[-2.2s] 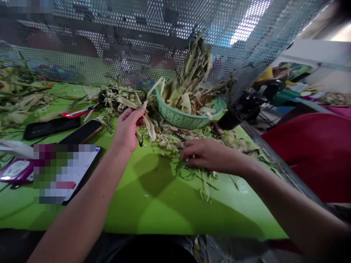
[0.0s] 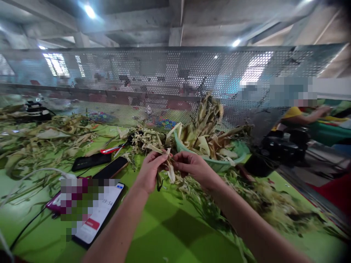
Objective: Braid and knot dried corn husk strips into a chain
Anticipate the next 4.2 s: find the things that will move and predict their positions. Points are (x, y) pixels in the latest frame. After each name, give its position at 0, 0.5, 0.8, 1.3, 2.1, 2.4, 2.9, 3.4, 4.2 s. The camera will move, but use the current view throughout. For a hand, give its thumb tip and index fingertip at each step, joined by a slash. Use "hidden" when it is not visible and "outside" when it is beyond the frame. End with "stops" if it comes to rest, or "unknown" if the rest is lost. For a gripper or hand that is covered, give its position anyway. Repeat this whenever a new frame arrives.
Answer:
dried corn husk strip chain: (168, 158) (165, 155) (169, 159) (169, 159) (171, 163) (171, 164) (174, 163) (171, 162) (172, 160)
left hand: (169, 155)/(168, 154) (162, 151)/(160, 151) (171, 156)/(169, 155) (173, 158)/(173, 153) (177, 162)/(175, 162) (177, 164)/(174, 165) (178, 163)/(176, 161) (174, 160)/(173, 161) (176, 160)/(173, 158)
right hand: (172, 164)/(173, 163) (185, 175)/(176, 155) (174, 164)/(174, 161) (182, 160)/(182, 161) (180, 161)/(178, 160) (184, 164)/(182, 166) (179, 160)/(180, 162) (179, 162)/(175, 164) (179, 160)/(178, 161)

